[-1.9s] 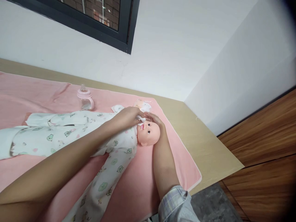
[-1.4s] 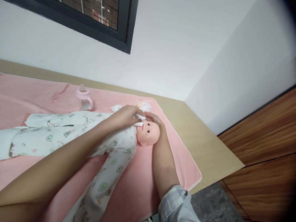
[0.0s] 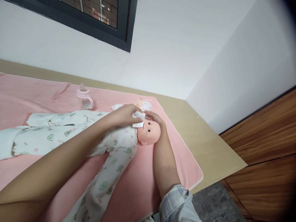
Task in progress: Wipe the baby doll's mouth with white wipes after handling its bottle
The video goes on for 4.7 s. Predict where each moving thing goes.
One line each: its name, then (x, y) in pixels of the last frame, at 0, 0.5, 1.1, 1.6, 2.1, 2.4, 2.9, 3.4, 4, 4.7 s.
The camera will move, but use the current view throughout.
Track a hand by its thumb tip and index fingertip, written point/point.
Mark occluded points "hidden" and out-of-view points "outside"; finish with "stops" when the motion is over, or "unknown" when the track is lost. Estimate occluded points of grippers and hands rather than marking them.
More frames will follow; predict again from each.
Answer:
white wipe: (139, 118) (140, 124) (137, 122) (139, 119) (140, 118) (141, 120) (142, 122) (139, 116) (132, 104) (149, 100)
left hand: (141, 121)/(140, 120) (139, 127)/(139, 127) (138, 124)/(135, 124) (140, 120)/(139, 121) (141, 119)/(140, 118) (143, 123)/(140, 124) (144, 123)/(142, 123) (141, 117)/(142, 115) (134, 108)/(133, 97) (104, 82)/(101, 75)

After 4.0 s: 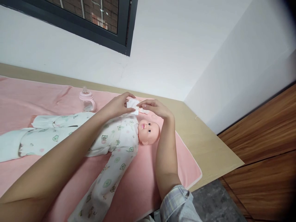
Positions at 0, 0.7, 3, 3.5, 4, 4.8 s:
white wipe: (133, 105) (149, 102) (142, 111) stops
baby bottle with pink handles: (87, 101) (87, 101) (88, 101) hidden hidden (126, 100)
clear plastic bottle cap: hidden hidden (155, 114) (155, 114) (158, 107) (137, 91)
left hand: (135, 110)/(134, 99) (108, 86)/(104, 79) (94, 104)/(85, 96) unknown
right hand: (143, 106)/(138, 106) (153, 106)/(152, 103) (152, 114)/(153, 111) (152, 119)/(155, 110) (153, 107)/(157, 102) (129, 95)/(133, 77)

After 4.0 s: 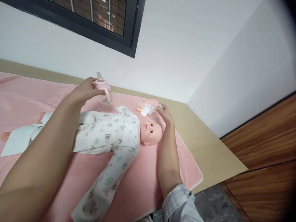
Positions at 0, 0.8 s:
clear plastic bottle cap: (160, 108) (141, 93)
right hand: (156, 108)/(159, 104) (134, 96)/(137, 79)

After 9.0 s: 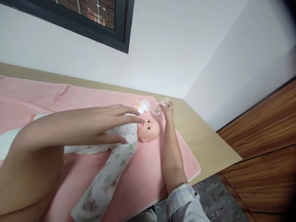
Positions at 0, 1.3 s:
baby bottle with pink handles: (158, 110) (124, 96)
clear plastic bottle cap: (166, 102) (149, 86)
right hand: (160, 105)/(166, 101) (140, 89)/(148, 80)

